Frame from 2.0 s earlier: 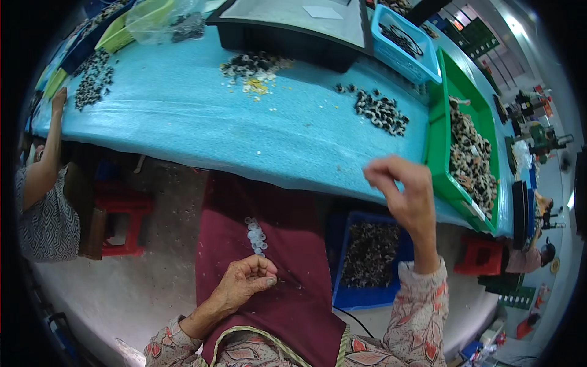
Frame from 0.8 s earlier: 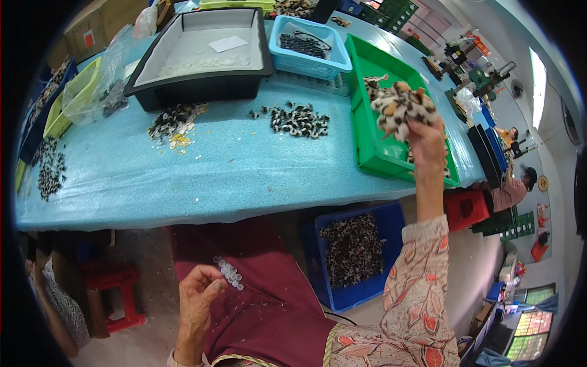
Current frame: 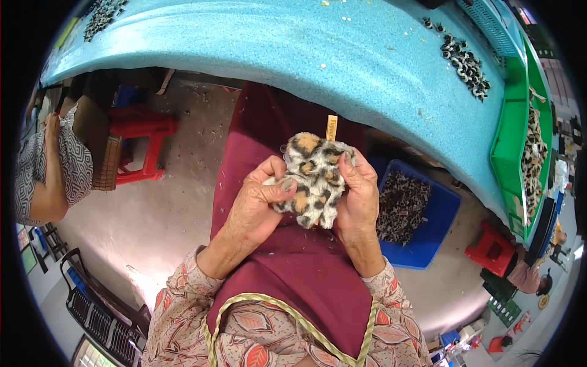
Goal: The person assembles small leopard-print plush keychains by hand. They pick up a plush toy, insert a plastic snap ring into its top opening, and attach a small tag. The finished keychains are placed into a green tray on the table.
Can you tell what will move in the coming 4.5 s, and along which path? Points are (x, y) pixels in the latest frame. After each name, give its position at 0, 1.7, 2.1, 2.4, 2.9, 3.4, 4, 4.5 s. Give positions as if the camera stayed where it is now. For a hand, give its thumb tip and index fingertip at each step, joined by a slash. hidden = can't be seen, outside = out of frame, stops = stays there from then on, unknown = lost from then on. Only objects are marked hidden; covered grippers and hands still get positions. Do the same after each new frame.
leopard-print plush toy: (312, 180) (295, 214) (284, 209) (287, 214) (291, 218) (284, 227) (291, 204) (298, 208)
left hand: (297, 184)/(280, 173) (308, 232)/(294, 200) (274, 197)/(287, 196) (278, 201)/(290, 201) (279, 199)/(291, 198) (283, 224)/(268, 222) (286, 216)/(279, 191) (282, 231)/(272, 174)
right hand: (343, 151)/(330, 150) (305, 201)/(301, 193) (326, 196)/(322, 187) (301, 202)/(302, 201) (310, 194)/(300, 198) (310, 224)/(307, 225) (314, 199)/(309, 195) (308, 200)/(306, 181)

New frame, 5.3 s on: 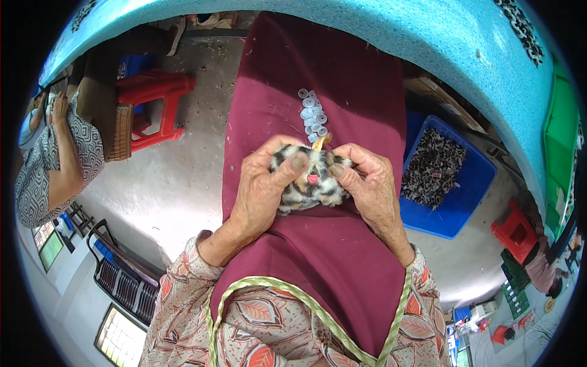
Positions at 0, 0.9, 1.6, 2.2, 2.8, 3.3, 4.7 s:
leopard-print plush toy: (310, 179) (298, 173) (308, 181) (310, 192) (293, 177) (290, 167) (297, 165)
left hand: (305, 158)/(304, 151) (288, 149)/(306, 147) (301, 151)/(316, 156) (307, 168)/(318, 168) (288, 156)/(290, 148) (282, 147)/(289, 142) (286, 145)/(296, 140)
right hand: (330, 166)/(327, 163) (325, 155)/(326, 154) (330, 155)/(326, 157) (338, 168)/(341, 174) (536, 99)/(538, 88) unknown

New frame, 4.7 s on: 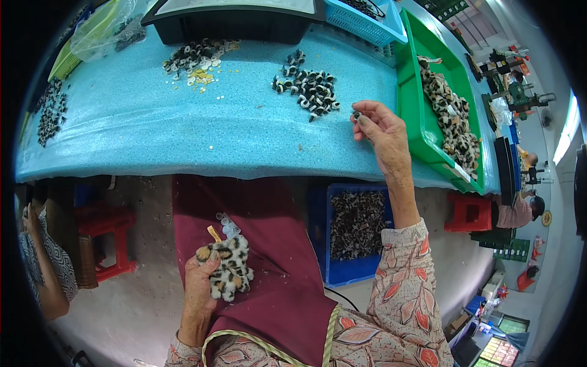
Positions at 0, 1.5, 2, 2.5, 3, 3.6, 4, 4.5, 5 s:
leopard-print plush toy: (228, 265) (238, 274) (237, 275) (246, 281) (246, 290) (242, 312) (247, 316) (242, 315) (243, 312)
plastic toy eye: (356, 116) (252, 268) (252, 269) (252, 273) hidden hidden hidden hidden hidden
translucent plastic snap ring: hidden hidden hidden (238, 250) (238, 250) (238, 250) (238, 250) (244, 251) (231, 283)
left hand: (217, 254)/(223, 249) (228, 254)/(241, 255) (236, 256)/(243, 256) (252, 282)/(243, 265) (254, 293)/(246, 276) (243, 315)/(238, 303) (247, 313)/(244, 306) (241, 318)/(241, 312) (240, 312)/(240, 308)
right hand: (358, 117)/(353, 109) (257, 270)/(250, 261) (254, 272)/(248, 261) (258, 268)/(253, 264) (266, 272)/(256, 268) (262, 317)/(258, 312) (257, 259)/(256, 256) (249, 247)/(246, 239) (240, 277)/(230, 270)

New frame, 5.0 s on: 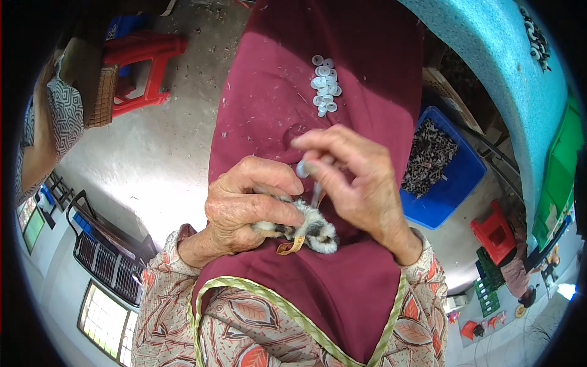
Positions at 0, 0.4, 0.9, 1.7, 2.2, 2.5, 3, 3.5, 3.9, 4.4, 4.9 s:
leopard-print plush toy: (299, 224) (300, 219) (299, 217) (301, 201) (300, 209) (301, 207) (300, 215) (306, 192) (301, 188) (303, 186) (279, 164)
plastic toy eye: hidden hidden hidden hidden hidden hidden hidden hidden (290, 171) (294, 173) (266, 155)
translucent plastic snap ring: (303, 169) (296, 190) (295, 188) hidden hidden hidden hidden hidden hidden hidden hidden
left hand: (294, 220)/(299, 217) (295, 212)/(296, 209) (295, 209)/(293, 199) (298, 202)/(302, 170) (306, 219)/(297, 182) (311, 214)/(297, 177) (313, 222)/(297, 188) (313, 192)/(301, 165) (299, 179)/(308, 154) (312, 199)/(315, 163) (286, 177)/(288, 148)
right hand: (316, 163)/(306, 146) (305, 186)/(300, 178) (308, 189)/(304, 181) (306, 206)/(320, 175) (307, 200)/(315, 185) (300, 219)/(315, 187) (300, 225)/(314, 199) (334, 177)/(325, 159) (326, 166)/(330, 147) (320, 145)/(323, 128) (344, 146)/(341, 140)

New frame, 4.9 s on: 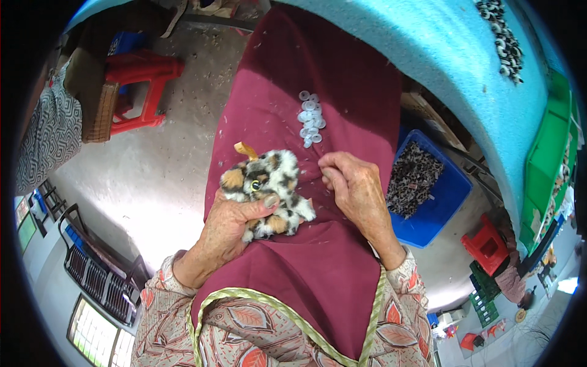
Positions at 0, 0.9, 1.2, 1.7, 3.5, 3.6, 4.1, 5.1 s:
leopard-print plush toy: (268, 193) (263, 189) (271, 187) (270, 185) (287, 205) (289, 206) (283, 207) (257, 257)
plastic toy eye: (256, 185) (250, 175) (260, 174) (263, 174) (279, 202) (283, 202) hidden hidden
plastic toy eye: hidden (514, 81) (526, 121) (402, 169) (302, 211) (305, 211) hidden hidden
left hand: (274, 204)/(275, 178) (264, 191)/(266, 175) (274, 190)/(279, 169) (275, 190)/(281, 169) (301, 214)/(300, 192) (302, 215)/(303, 193) (286, 204)/(281, 181) (266, 265)/(254, 250)
right hand: (325, 174)/(322, 169) (517, 81)/(519, 75) (534, 131)/(529, 110) (406, 178)/(405, 149) (333, 176)/(324, 163) (307, 185)/(298, 169) (300, 199)/(302, 186) (284, 282)/(285, 277)

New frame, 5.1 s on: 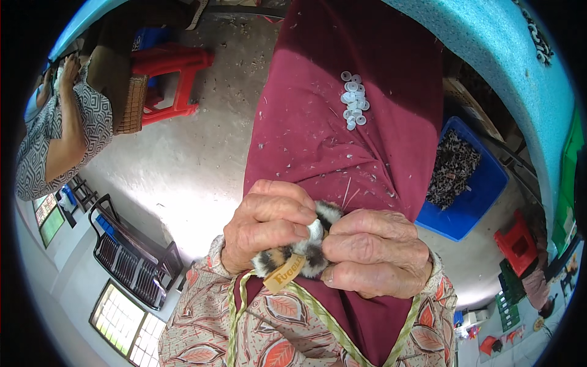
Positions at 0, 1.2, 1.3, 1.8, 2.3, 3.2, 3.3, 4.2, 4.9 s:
leopard-print plush toy: (303, 243) (306, 249) (306, 246) (308, 241) (317, 229) (316, 223) (315, 223) (316, 246) (334, 241)
left hand: (309, 251)/(299, 235) (309, 259)/(301, 250) (308, 259)/(299, 250) (312, 253)/(311, 248) (316, 260)/(313, 267) (333, 261)/(340, 276) (336, 275)/(336, 284) (313, 246)/(318, 236) (334, 246)/(347, 244)
right hand: (330, 271)/(334, 266) (327, 294)/(330, 291) (326, 295)/(330, 290) (325, 298)/(332, 291) (344, 260)/(342, 263) (351, 276)/(346, 280) (354, 277)/(345, 281) (337, 239)/(339, 227) (352, 222)/(357, 222)

